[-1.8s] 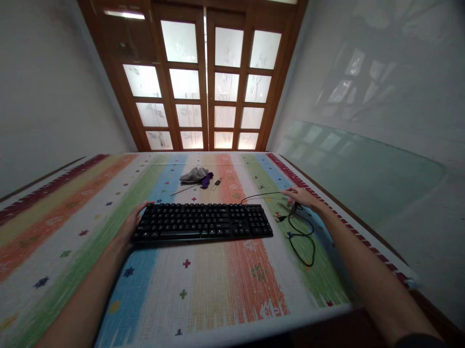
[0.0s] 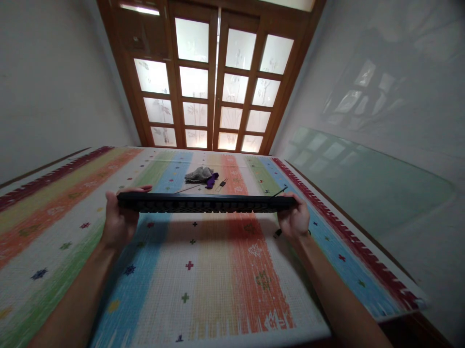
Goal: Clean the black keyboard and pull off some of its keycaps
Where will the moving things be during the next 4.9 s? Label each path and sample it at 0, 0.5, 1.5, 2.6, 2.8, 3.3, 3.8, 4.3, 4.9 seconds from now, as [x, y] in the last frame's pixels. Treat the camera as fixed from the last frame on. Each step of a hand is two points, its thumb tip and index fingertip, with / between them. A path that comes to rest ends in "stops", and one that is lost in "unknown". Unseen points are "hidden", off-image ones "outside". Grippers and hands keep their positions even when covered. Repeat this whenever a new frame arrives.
black wired keyboard: [208, 203] [213, 210] [252, 206] [221, 203] [221, 204] [218, 209] [217, 210] [215, 209] [210, 207]
left hand: [107, 190]/[141, 192] [151, 213]/[159, 210] [201, 235]/[204, 193] [206, 231]/[208, 186] [207, 232]/[209, 188] [207, 235]/[212, 191] [205, 235]/[210, 192] [202, 234]/[208, 191] [198, 232]/[205, 188]
right hand: [294, 193]/[287, 197] [284, 200]/[282, 196] [325, 208]/[330, 196] [265, 233]/[265, 249] [252, 229]/[244, 226] [242, 217]/[248, 192] [233, 225]/[235, 198] [233, 226]/[236, 200] [240, 223]/[241, 200]

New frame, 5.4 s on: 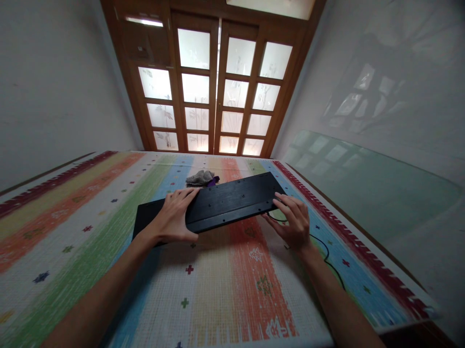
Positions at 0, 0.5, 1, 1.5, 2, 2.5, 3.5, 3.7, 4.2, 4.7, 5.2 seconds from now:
black wired keyboard: [214, 206] [231, 211] [233, 214] [239, 215] [222, 230] [212, 210] [224, 224] [224, 226] [222, 228] stops
left hand: [196, 234]/[204, 189] [191, 240]/[206, 195] [186, 244]/[203, 200] [192, 250]/[207, 203] [169, 231]/[208, 225] [109, 191]/[160, 197] [178, 215]/[164, 204] [183, 222]/[165, 206] [178, 218]/[163, 209] [204, 249]/[204, 217] [204, 247]/[203, 218]
right hand: [267, 214]/[271, 201] [282, 216]/[290, 202] [282, 227]/[286, 197] [296, 221]/[299, 206] [308, 206]/[302, 194] [304, 187]/[296, 190] [265, 205]/[266, 210] [264, 206]/[266, 211] [262, 207]/[262, 211] [262, 205]/[259, 210] [264, 207]/[266, 212]

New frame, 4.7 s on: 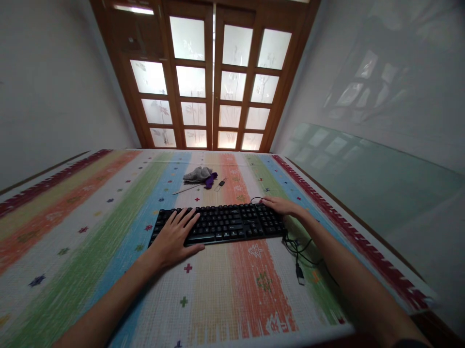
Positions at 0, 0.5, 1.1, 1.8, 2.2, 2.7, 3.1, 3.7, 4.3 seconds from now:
left hand: [203, 248]/[202, 215] [203, 246]/[201, 216] [202, 246]/[201, 216] [203, 246]/[201, 216] [203, 246]/[201, 217] [203, 247]/[201, 219] [203, 247]/[201, 219] [169, 202]/[176, 200] [158, 204]/[174, 206]
right hand: [261, 201]/[258, 206] [263, 203]/[265, 208] [273, 207]/[272, 210] [294, 249]/[297, 247] [299, 210]/[302, 212] [283, 195]/[282, 199] [279, 198]/[277, 203] [273, 199]/[263, 198] [275, 199]/[264, 206]

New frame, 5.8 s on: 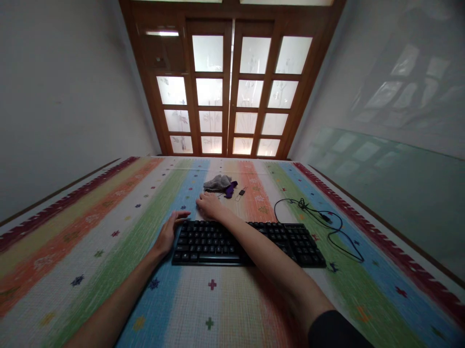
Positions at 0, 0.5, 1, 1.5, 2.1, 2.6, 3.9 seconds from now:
long cotton swab: [201, 198] [195, 192] [206, 215] [204, 225] [192, 223] [188, 223] [216, 225]
left hand: [175, 210]/[190, 215] [181, 213]/[186, 212] [193, 224]/[192, 210] [192, 227]/[197, 227] [180, 215]/[185, 213] [176, 209]/[187, 215] [178, 210]/[187, 215]
right hand: [200, 205]/[198, 205] [200, 194]/[194, 194] [226, 196]/[227, 198] [218, 221]/[211, 222] [206, 224]/[200, 224] [203, 224]/[197, 223] [230, 226]/[224, 225]

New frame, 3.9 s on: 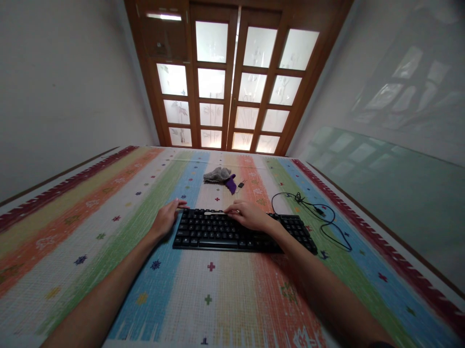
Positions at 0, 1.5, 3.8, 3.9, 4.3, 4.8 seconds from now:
long cotton swab: [217, 213] [253, 215] [287, 216] stops
right hand: [229, 215]/[224, 214] [267, 217]/[260, 218] [300, 217]/[291, 218] stops

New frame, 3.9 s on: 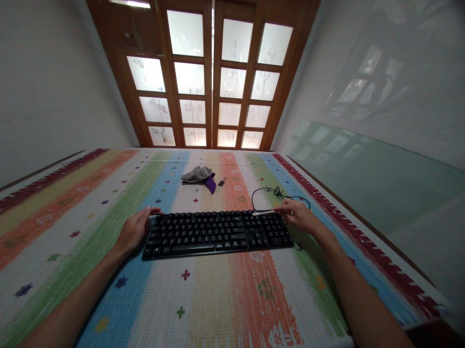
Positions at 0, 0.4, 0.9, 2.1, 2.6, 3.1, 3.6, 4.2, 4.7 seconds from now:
long cotton swab: [266, 212] [266, 211] [267, 211] [228, 220] [178, 224] [163, 225] [160, 224] [159, 226] [167, 223]
right hand: [279, 211]/[271, 213] [280, 211]/[273, 213] [280, 211]/[274, 213] [244, 221]/[240, 223] [197, 225]/[192, 226] [181, 225]/[177, 225] [176, 223]/[174, 224] [175, 224]/[174, 225] [183, 222]/[181, 224]

